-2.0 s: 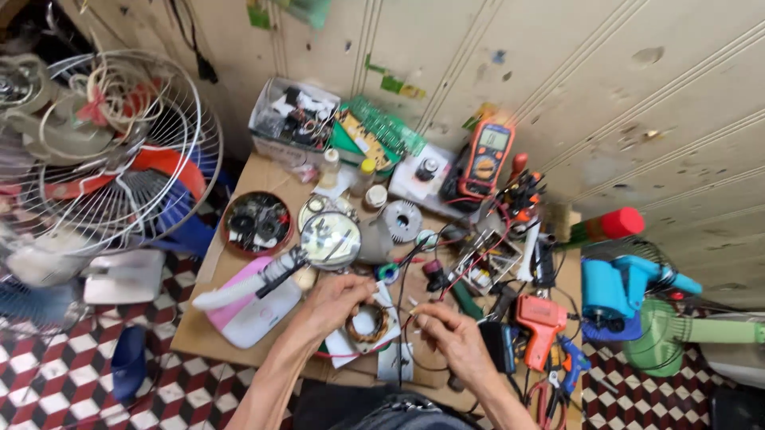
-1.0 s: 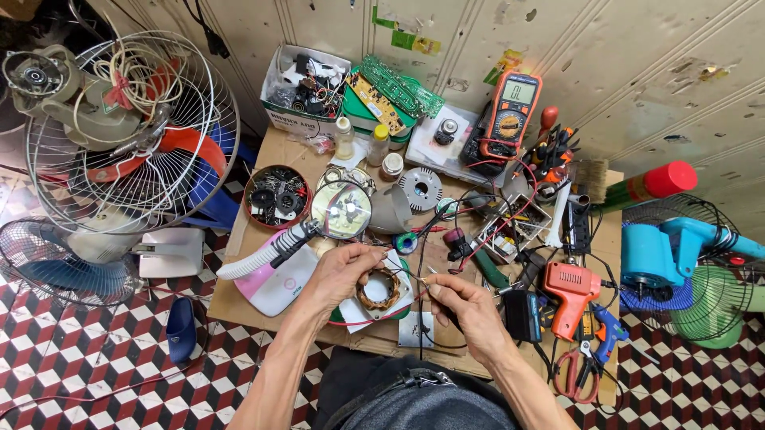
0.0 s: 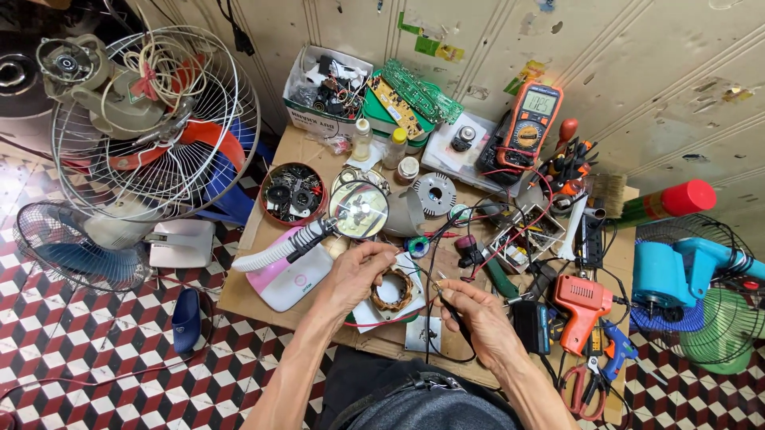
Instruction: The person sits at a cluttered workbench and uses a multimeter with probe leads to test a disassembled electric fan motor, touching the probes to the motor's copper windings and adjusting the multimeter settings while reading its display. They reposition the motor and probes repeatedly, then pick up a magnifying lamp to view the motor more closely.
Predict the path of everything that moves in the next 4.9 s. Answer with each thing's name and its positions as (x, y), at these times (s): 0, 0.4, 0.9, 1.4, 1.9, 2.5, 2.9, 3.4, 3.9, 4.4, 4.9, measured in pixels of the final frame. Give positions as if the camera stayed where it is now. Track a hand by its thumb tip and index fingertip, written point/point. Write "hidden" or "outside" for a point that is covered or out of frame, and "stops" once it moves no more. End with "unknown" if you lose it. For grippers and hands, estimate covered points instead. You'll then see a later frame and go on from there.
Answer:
red multimeter probe: (382, 266) (363, 282) (369, 280) (362, 293) (359, 282) (362, 286) (360, 289) (358, 289) (355, 295) (359, 328) hidden
black multimeter probe: (457, 318) (455, 317) (455, 318) (455, 316) (450, 318) (450, 320) (452, 322) (452, 323) (452, 324) (449, 323) (449, 334)
left hand: (392, 256)/(398, 255) (390, 272)/(390, 258) (398, 280)/(396, 266) (393, 290)/(397, 280) (386, 264)/(401, 282) (394, 273)/(400, 283) (392, 274)/(401, 278) (392, 275)/(400, 275) (382, 277)/(389, 296) (363, 280)/(387, 314) (377, 268)/(386, 274)
right hand: (448, 292)/(437, 288) (449, 293)/(440, 288) (449, 294)/(441, 290) (451, 297)/(441, 291) (448, 312)/(440, 307) (448, 311)/(441, 307) (450, 311)/(443, 306) (449, 307)/(441, 303) stops

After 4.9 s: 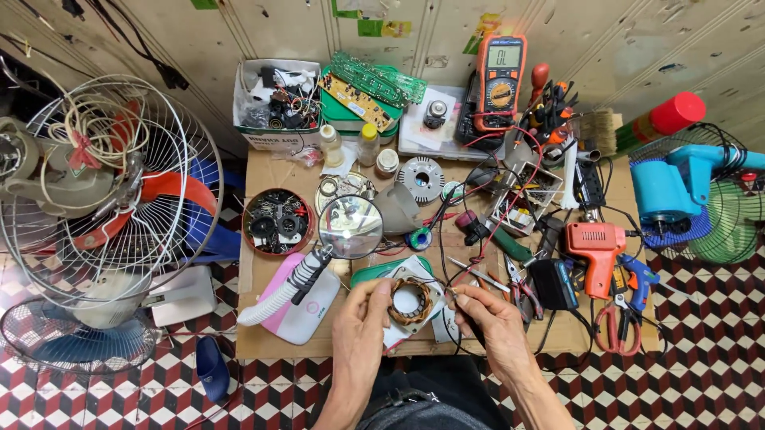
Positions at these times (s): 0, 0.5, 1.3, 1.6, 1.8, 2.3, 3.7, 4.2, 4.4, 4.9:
left hand: (381, 287)/(392, 286) (403, 291)/(405, 275) (406, 291)/(410, 277) (406, 292)/(411, 281) (405, 293)/(411, 283) (402, 293)/(407, 281) (403, 297)/(409, 286) (402, 298)/(408, 286) (403, 299)/(408, 288) (398, 293)/(399, 281)

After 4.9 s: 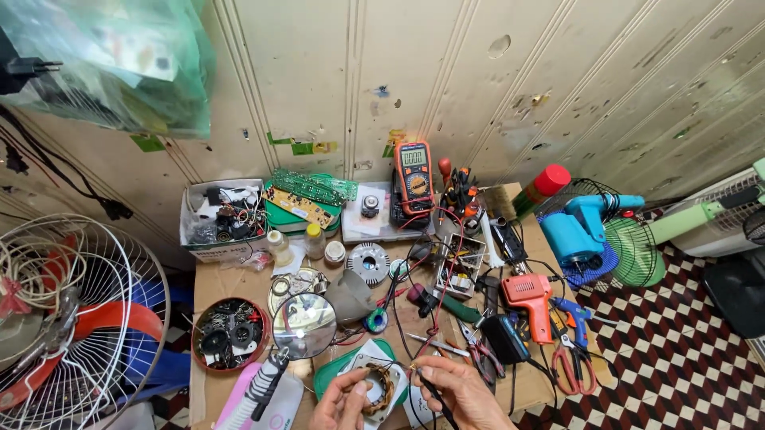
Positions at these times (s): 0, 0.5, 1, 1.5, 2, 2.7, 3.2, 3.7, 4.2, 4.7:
left hand: (361, 388)/(362, 375) (363, 388)/(369, 376) (364, 385)/(369, 373) (363, 383)/(367, 373) (363, 384)/(368, 373) (360, 385)/(366, 374) (361, 383)/(366, 374) (345, 376)/(350, 361) (353, 360)/(361, 357) (362, 365)/(368, 362)
right hand: (427, 368)/(416, 367) (428, 373)/(418, 366) (427, 372)/(416, 364) (422, 378)/(411, 370) (421, 380)/(411, 373) (417, 384)/(410, 380) stops

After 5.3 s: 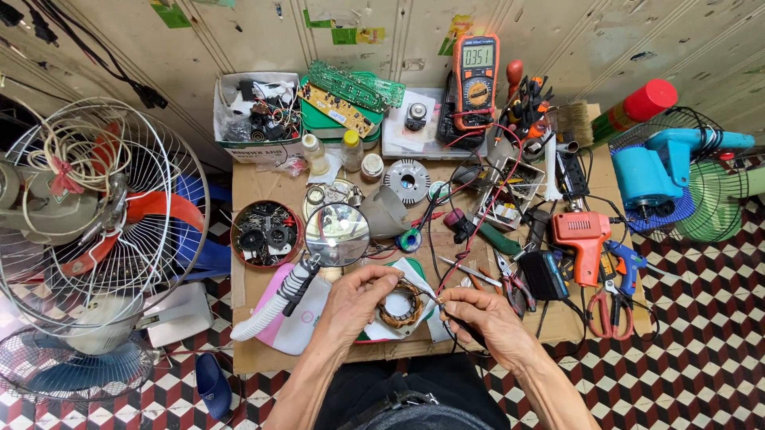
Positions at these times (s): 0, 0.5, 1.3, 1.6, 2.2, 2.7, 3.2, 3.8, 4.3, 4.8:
black multimeter probe: (464, 326) (466, 323) (464, 323) (463, 320) (463, 320) (465, 320) (470, 318) (475, 305) (480, 306) (487, 304)
left hand: (394, 279)/(400, 278) (395, 278)/(400, 277) (394, 277)/(400, 275) (394, 276)/(399, 273) (393, 276)/(399, 273) (365, 272)/(374, 273) (369, 291)/(356, 271) (398, 283)/(391, 265) (396, 280)/(390, 273) (392, 279)/(389, 277)
right hand: (450, 304)/(439, 302) (451, 301)/(439, 299) (450, 300)/(438, 300) (450, 297)/(439, 295) (452, 299)/(440, 297) (457, 297)/(447, 291) (459, 293)/(450, 289) (460, 278)/(451, 275) (463, 276)/(451, 266) (479, 279)/(472, 276)

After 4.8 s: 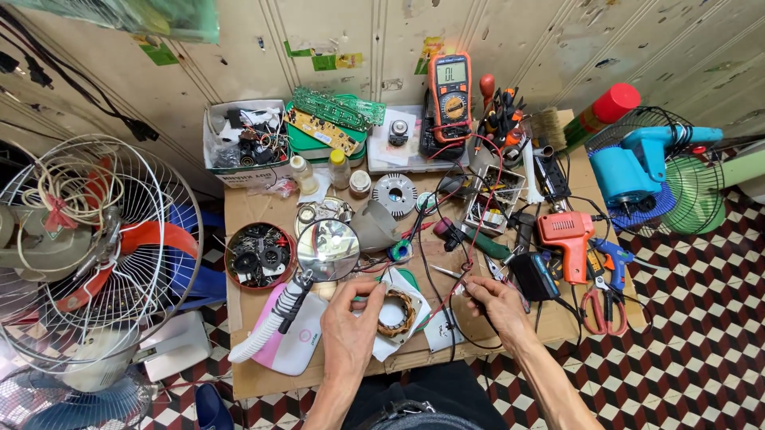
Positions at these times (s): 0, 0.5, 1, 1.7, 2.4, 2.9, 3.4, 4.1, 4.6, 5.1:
fan motor stator with copper windings: (393, 314) (393, 314) (393, 314) (393, 314) (392, 310) (388, 303) (384, 300) stops
green-handled utility knife: (490, 246) (490, 246) (490, 246) (490, 246) (490, 246) (490, 246) (478, 241) (412, 207) (345, 201) (450, 287)
left hand: (383, 289)/(380, 288) (384, 289)/(380, 288) (381, 292)/(377, 291) (384, 297)/(373, 291) (447, 306)/(442, 289) (436, 291)/(432, 289) (432, 285)/(426, 284) (423, 285)/(418, 283) (292, 330)/(256, 313) (329, 301)/(335, 288)
right hand: (471, 285)/(464, 282) (455, 279)/(452, 275) (416, 284)/(412, 285) (449, 288)/(441, 291) (451, 290)/(446, 294) (493, 256)/(499, 248) (483, 254)/(482, 230) (395, 223)/(404, 230) (331, 214)/(349, 220) (430, 288)/(425, 299)

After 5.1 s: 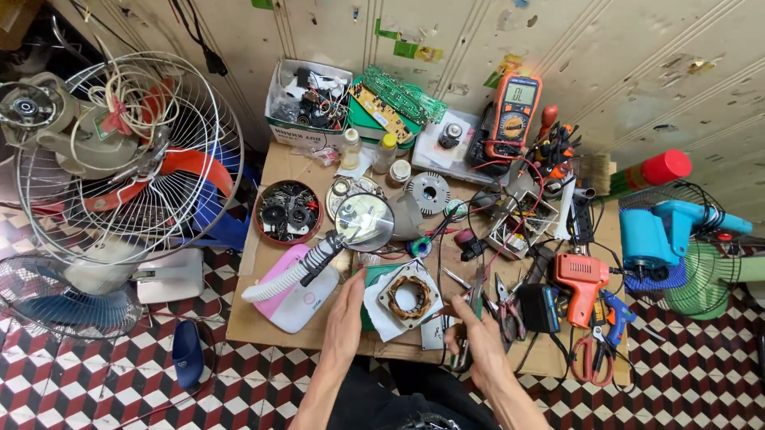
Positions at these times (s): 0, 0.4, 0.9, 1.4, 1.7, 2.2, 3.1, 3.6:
magnifying lamp with pink and white base: (313, 260) (313, 260) (313, 260) (324, 260) (323, 282) (308, 267) (313, 260) (307, 274)
green-handled utility knife: (475, 303) (462, 292) (473, 275) (499, 310) (477, 330) (471, 327) (459, 362) hidden
green plastic lid: (373, 284) (368, 285) (374, 308) stops
white paper sheet under the stator: (386, 321) (397, 326) (410, 333) stops
left hand: (357, 283)/(361, 273) (376, 294)/(383, 280) (353, 314)/(339, 293) (350, 260)/(329, 252) (346, 280)/(336, 267) (334, 271)/(317, 274) (338, 250)/(328, 252) (342, 273)/(331, 267)
right hand: (455, 298)/(445, 308) (452, 283)/(438, 294) (452, 274)/(437, 283) (476, 297)/(461, 302) (455, 318)/(446, 311) (456, 314)/(449, 309) (448, 337)/(448, 327) (328, 368)/(330, 320)

